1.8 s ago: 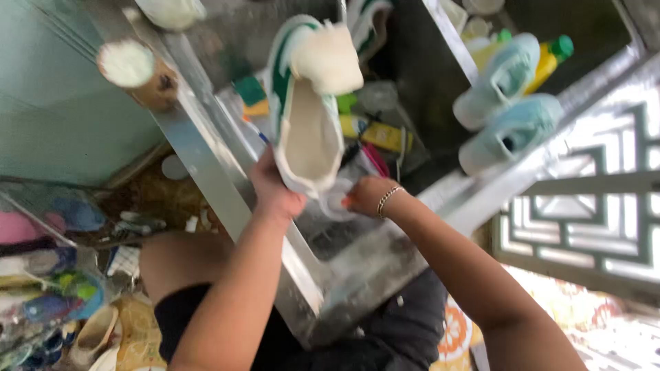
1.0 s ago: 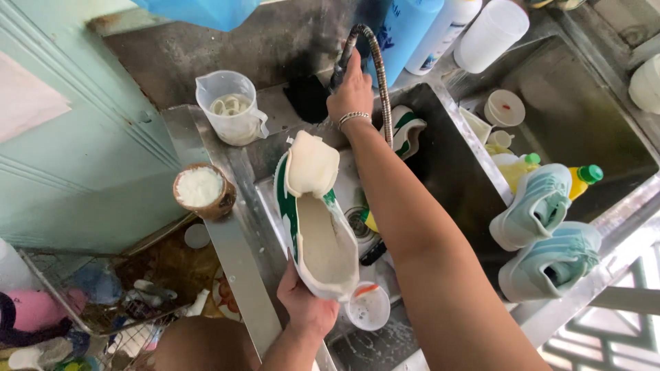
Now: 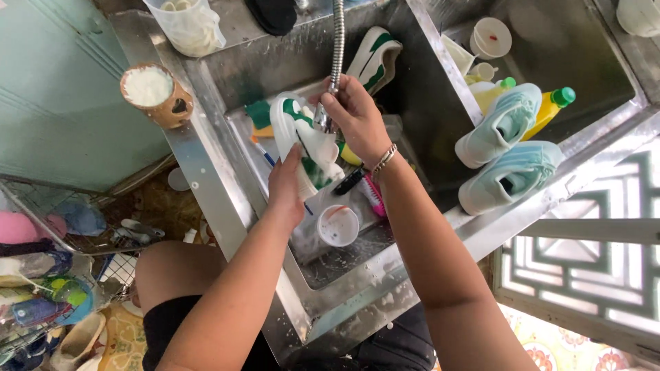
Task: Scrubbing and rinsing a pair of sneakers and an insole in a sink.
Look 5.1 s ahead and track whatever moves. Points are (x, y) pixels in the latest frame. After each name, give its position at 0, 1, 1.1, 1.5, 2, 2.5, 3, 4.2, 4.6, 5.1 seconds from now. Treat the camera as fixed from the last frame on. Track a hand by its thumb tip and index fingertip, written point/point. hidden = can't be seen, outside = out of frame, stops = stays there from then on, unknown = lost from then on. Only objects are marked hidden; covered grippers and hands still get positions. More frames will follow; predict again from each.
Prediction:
white and green sneaker: (304, 144) (320, 154) (325, 156) (325, 155) (319, 148) (326, 144) (353, 122) (367, 127) (366, 133) (363, 135)
flexible metal faucet hose: (336, 67) (348, 79) (355, 81) (350, 73) stops
left hand: (294, 146)/(303, 141) (304, 142)/(320, 147) (304, 140)/(321, 146) (301, 144)/(330, 155) (299, 152)/(328, 150) (303, 150)/(331, 153) (309, 137)/(314, 137) (361, 116)/(353, 127) (367, 117)/(356, 127) (368, 119)/(355, 127)
right hand: (327, 98)/(326, 89) (351, 102)/(344, 77) (357, 99)/(352, 78) (358, 131)/(350, 132) (328, 167)/(330, 155) (347, 123)/(312, 139) (358, 108)/(348, 109) (374, 110)/(373, 111) (379, 113)/(366, 124) (375, 114)/(361, 123)

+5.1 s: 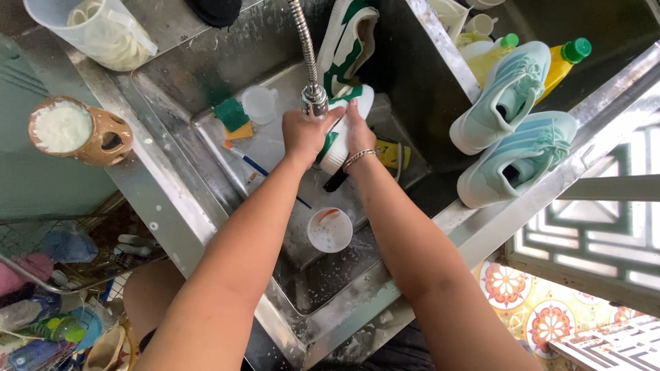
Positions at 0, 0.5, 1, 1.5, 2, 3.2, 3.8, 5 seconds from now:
white and green sneaker: (343, 126) (344, 122) (340, 129) (335, 130) (338, 116) (387, 50) (357, 127) (328, 133)
left hand: (344, 111)/(332, 120) (342, 107)/(325, 123) (341, 107)/(329, 120) (318, 118)/(314, 117) (303, 112)/(313, 120) (295, 93)/(308, 91) (324, 97)/(339, 94) (307, 137)/(304, 120)
right hand: (355, 99)/(342, 110) (351, 98)/(340, 113) (353, 103)/(342, 115) (332, 108)/(323, 113) (336, 118)/(335, 116) (386, 87)/(424, 46) (362, 132)/(361, 121) (331, 144)/(331, 123)

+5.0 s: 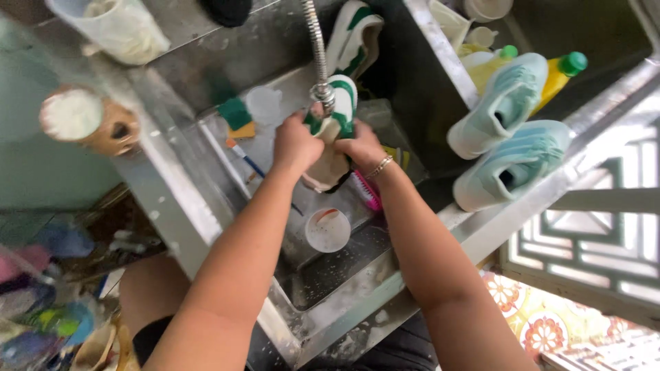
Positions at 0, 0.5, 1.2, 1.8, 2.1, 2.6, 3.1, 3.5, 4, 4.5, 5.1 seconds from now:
white and green sneaker: (332, 134) (315, 135) (312, 137) (319, 124) (336, 115) (355, 109) (406, 77) (378, 122) (355, 115) (348, 108) (354, 109)
left hand: (312, 136)/(309, 120) (306, 128)/(305, 114) (295, 135)/(299, 123) (304, 127)/(301, 119) (310, 110)/(312, 129) (330, 135)/(334, 106) (346, 122)/(351, 116) (352, 125)/(360, 120) (324, 127)/(326, 125) (304, 96)/(319, 102) (311, 111)/(316, 108)
right hand: (335, 144)/(335, 124) (308, 133)/(323, 123) (308, 141)/(318, 133) (324, 124)/(338, 121) (335, 118)/(342, 108) (361, 108)/(365, 103) (404, 77)/(438, 70) (377, 118)/(402, 117) (354, 116)/(371, 110) (343, 112)/(357, 105) (348, 108)/(365, 102)

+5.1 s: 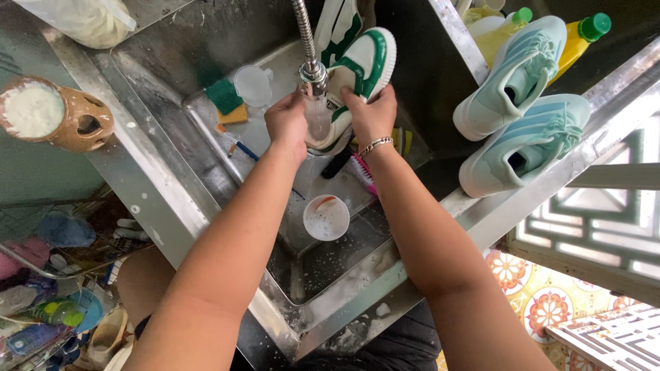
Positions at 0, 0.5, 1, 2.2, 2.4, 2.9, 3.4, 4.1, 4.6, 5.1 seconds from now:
white and green sneaker: (351, 88) (329, 108) (336, 87) (366, 136) (360, 137) (413, 192) outside (407, 214) (413, 210) (413, 210)
left hand: (305, 91)/(310, 88) (297, 105)/(295, 94) (300, 109)/(287, 105) (308, 105)/(314, 94) (310, 107)/(326, 90) (267, 126)/(271, 112) (426, 289)/(415, 223) (423, 290)/(438, 220) (411, 285)/(422, 216) (407, 280)/(418, 207)
right hand: (344, 87)/(363, 80) (322, 112)/(324, 114) (332, 99)/(333, 94) (414, 129)/(364, 137) (412, 135)/(377, 136) (343, 222)/(373, 162) (565, 306)/(571, 286) (395, 213)/(388, 219) (389, 275)/(388, 273) (472, 229)/(472, 221)

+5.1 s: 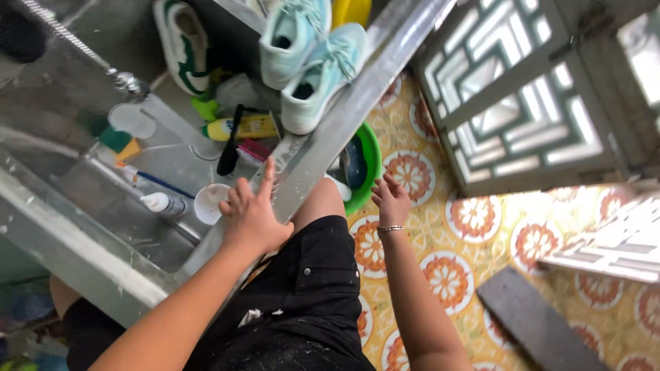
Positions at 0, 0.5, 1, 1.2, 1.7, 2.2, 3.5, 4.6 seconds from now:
white and green sneaker: (184, 45) (184, 45) (197, 28) (207, 37) (165, 81) (171, 103) (201, 87) (196, 79)
left hand: (288, 226)/(266, 156) (288, 222)/(259, 169) (148, 102)/(162, 115) (136, 97)/(150, 110) (132, 105)/(137, 109) (169, 124)/(178, 130) (193, 134)/(185, 108) (195, 119)/(182, 108)
right hand: (384, 181)/(385, 176) (248, 145)/(246, 138) (214, 61)/(225, 46) (210, 51)/(234, 34) (205, 104)/(198, 95) (198, 123)/(181, 119) (206, 109)/(229, 101) (201, 102)/(233, 88)

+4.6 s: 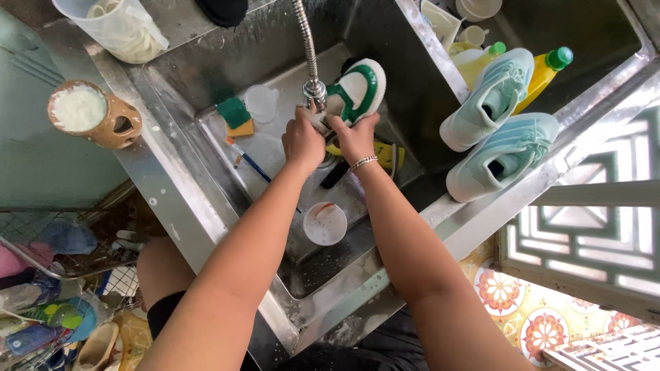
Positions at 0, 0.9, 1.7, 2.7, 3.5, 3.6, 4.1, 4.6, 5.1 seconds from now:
white and green sneaker: (349, 98) (391, 85) (376, 101) (332, 105) (309, 115) (309, 115) (300, 124) (306, 99) (315, 107)
white insole: hidden (322, 135) (297, 104) (267, 70) (275, 82) (277, 84) (277, 79) stops
black long-handled brush: (334, 175) (334, 175) (334, 175) (334, 175) (334, 175) (335, 166) (352, 146) (352, 146) (348, 162)
yellow dish soap bottle: (382, 154) (382, 154) (382, 154) (382, 154) (382, 154) (382, 154) (382, 154) (382, 154) (373, 123)
left hand: (316, 126)/(306, 110) (321, 158)/(320, 147) (305, 123)/(303, 119) (274, 100)/(267, 86) (279, 93)/(284, 88) (280, 91)/(285, 88) (281, 89)/(284, 86) (279, 89)/(281, 84) (281, 85)/(277, 82)
right hand: (334, 115)/(364, 109) (375, 82)/(410, 91) (366, 104)/(379, 102) (335, 103)/(358, 107) (356, 125)/(364, 137) (337, 148)/(352, 151) (294, 149)/(317, 126) (285, 141)/(316, 116) (344, 133)/(352, 129)

